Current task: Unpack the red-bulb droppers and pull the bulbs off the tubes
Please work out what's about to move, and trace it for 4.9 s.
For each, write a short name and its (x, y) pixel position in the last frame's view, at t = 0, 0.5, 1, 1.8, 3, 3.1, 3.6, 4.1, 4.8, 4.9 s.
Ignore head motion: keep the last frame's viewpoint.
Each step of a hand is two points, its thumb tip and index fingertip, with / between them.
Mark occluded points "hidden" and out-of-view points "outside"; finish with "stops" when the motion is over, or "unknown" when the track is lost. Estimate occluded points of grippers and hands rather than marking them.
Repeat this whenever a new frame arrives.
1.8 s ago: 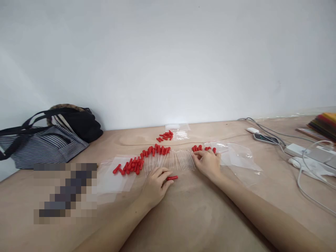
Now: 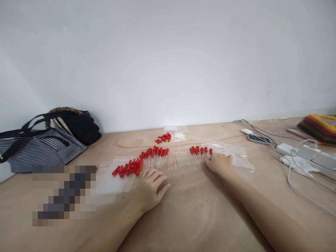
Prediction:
red rubber bulb: (206, 150) (173, 173) (172, 180) (165, 178) hidden hidden hidden hidden hidden hidden
clear dropper tube: (206, 157) (181, 172) (177, 179) (191, 160) (191, 162) (191, 162) hidden hidden hidden hidden
red rubber bulb: (211, 151) (211, 151) (211, 151) (211, 151) (211, 151) (210, 151) (205, 145) (168, 180) (161, 178) (159, 174)
clear dropper tube: (213, 162) (213, 162) (213, 162) (213, 162) (213, 162) (213, 159) (209, 155) (176, 179) (181, 176) (182, 172)
left hand: (168, 183)/(167, 182) (171, 181)/(175, 171) (172, 179)/(174, 180) (165, 178)/(167, 179) (159, 175)/(158, 178) (166, 182)/(167, 184) (167, 183)/(169, 183) (168, 181)/(172, 179) (162, 178)/(166, 179) (158, 174)/(161, 173)
right hand: (209, 158)/(212, 163) (188, 170)/(190, 172) (179, 178)/(181, 179) (191, 156)/(191, 159) (212, 160)/(217, 164) (211, 160)/(216, 164) (210, 156)/(212, 161) (181, 179)/(182, 181) (184, 177)/(183, 180) (186, 173)/(185, 175)

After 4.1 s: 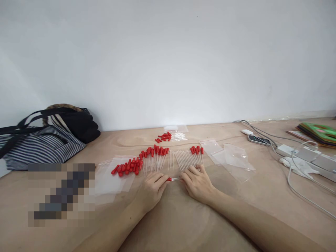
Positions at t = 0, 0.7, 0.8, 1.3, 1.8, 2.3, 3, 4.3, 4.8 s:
red rubber bulb: (169, 180) (161, 178) (159, 174) (120, 162) (117, 164) (117, 164) (117, 164) (117, 164) hidden
clear dropper tube: (177, 179) (182, 177) (183, 172) (190, 160) hidden hidden hidden hidden hidden
red rubber bulb: (202, 150) (202, 150) (202, 150) (202, 150) (202, 151) (202, 151) (172, 180) (159, 173) (119, 162)
clear dropper tube: (203, 159) hidden hidden hidden hidden (202, 160) (178, 179) (180, 179) (183, 172)
left hand: (168, 181)/(172, 179) (162, 178)/(166, 179) (158, 174)/(161, 173) (125, 160)/(123, 159) (165, 181)/(166, 181) (164, 182)/(167, 182) (171, 185)/(175, 178) (158, 171)/(160, 173) (123, 160)/(122, 158)
right hand: (181, 179)/(182, 181) (184, 177)/(183, 180) (186, 173)/(185, 175) (192, 154)/(191, 156) (195, 151)/(195, 153) (202, 157)/(205, 161) (183, 178)/(177, 178) (182, 178)/(182, 179) (183, 173)/(183, 175)

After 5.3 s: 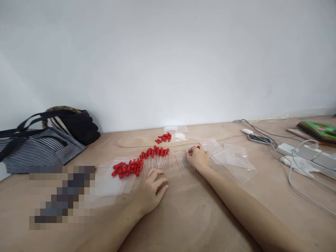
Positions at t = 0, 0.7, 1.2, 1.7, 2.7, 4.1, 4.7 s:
red rubber bulb: (198, 148) (198, 148) (198, 148) (173, 179) (167, 178) hidden hidden
clear dropper tube: (202, 158) (202, 158) (203, 159) (181, 178) (181, 178) (188, 158) hidden
left hand: (165, 184)/(169, 184) (164, 183)/(168, 184) (165, 184)/(168, 184) (171, 182)/(175, 173) (163, 175)/(168, 176) (166, 182)/(168, 184) (167, 183)/(168, 185)
right hand: (189, 153)/(189, 154) (201, 152)/(203, 155) (201, 154)/(204, 159) (188, 175)/(189, 178) (183, 177)/(184, 180) (191, 152)/(191, 153) (198, 155)/(202, 157)

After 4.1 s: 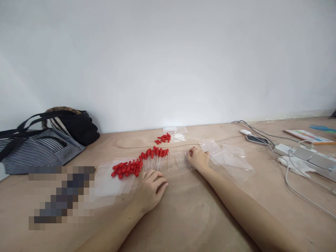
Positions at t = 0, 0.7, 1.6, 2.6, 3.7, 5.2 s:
red rubber bulb: hidden (197, 151) (175, 183) (121, 163) hidden hidden
clear dropper tube: hidden (200, 161) (180, 183) (188, 164) (189, 159) hidden
red rubber bulb: (194, 150) (194, 150) (194, 150) (194, 150) (194, 150) (175, 186)
clear dropper tube: hidden hidden (197, 157) (197, 157) hidden (179, 185)
left hand: (165, 183)/(167, 185) (166, 183)/(168, 185) (174, 184)/(175, 184) (123, 164)/(124, 160) (166, 186)/(170, 185) (174, 186)/(176, 185)
right hand: (190, 152)/(190, 153) (197, 155)/(201, 157) (178, 183)/(179, 183) (189, 165)/(187, 165) (190, 155)/(191, 155) (180, 184)/(177, 181)

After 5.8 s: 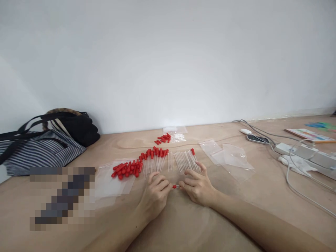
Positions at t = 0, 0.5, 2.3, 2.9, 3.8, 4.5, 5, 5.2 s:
red rubber bulb: (173, 187) (138, 166) hidden hidden hidden hidden hidden hidden
clear dropper tube: (180, 187) (182, 174) hidden hidden hidden hidden hidden hidden
red rubber bulb: (193, 151) (193, 151) (197, 150) (173, 183) (160, 179) (115, 167) (112, 168) (108, 169)
clear dropper tube: (196, 160) (196, 160) (200, 160) (181, 182) (185, 180) (202, 158) stops
left hand: (172, 186)/(174, 189) (142, 163)/(143, 162) (167, 186)/(170, 187) (172, 185)/(176, 182) (162, 179)/(164, 181) (119, 166)/(118, 166) (118, 163)/(116, 167) (112, 163)/(111, 169)
right hand: (182, 184)/(180, 185) (185, 175)/(183, 175) (197, 152)/(202, 159) (184, 182)/(184, 183) (186, 180)/(185, 181) (204, 156)/(203, 157) (201, 152)/(201, 154) (201, 152)/(201, 155)

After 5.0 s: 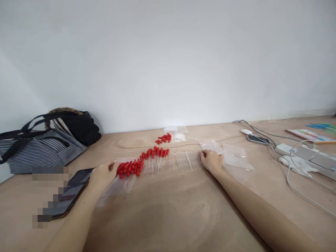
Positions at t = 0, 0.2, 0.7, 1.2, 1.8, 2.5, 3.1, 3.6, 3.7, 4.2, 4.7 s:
red rubber bulb: (168, 151) (168, 151) (168, 151) (168, 151) (171, 153) (184, 169) (183, 179) (209, 152) (210, 152) (210, 154) (210, 155)
clear dropper tube: (165, 162) (165, 162) (165, 162) (165, 159) (167, 162) (175, 176) (175, 182) (165, 167) (169, 162) (175, 158) (175, 161)
left hand: (119, 162)/(117, 166) (113, 162)/(112, 168) (154, 166)/(153, 166) (163, 160)/(158, 163) (165, 163)/(163, 168) (171, 178)/(171, 183) (170, 181)/(172, 188) (161, 170)/(162, 177) (166, 166)/(166, 172) (175, 159)/(175, 158) (164, 156)/(161, 154)
right hand: (202, 152)/(201, 154) (202, 152)/(202, 155) (193, 161)/(193, 164) (189, 165)/(190, 169) (188, 166)/(187, 165) (178, 173)/(178, 170) (181, 181)/(181, 179) (203, 150)/(204, 153) (206, 150)/(207, 153) stops

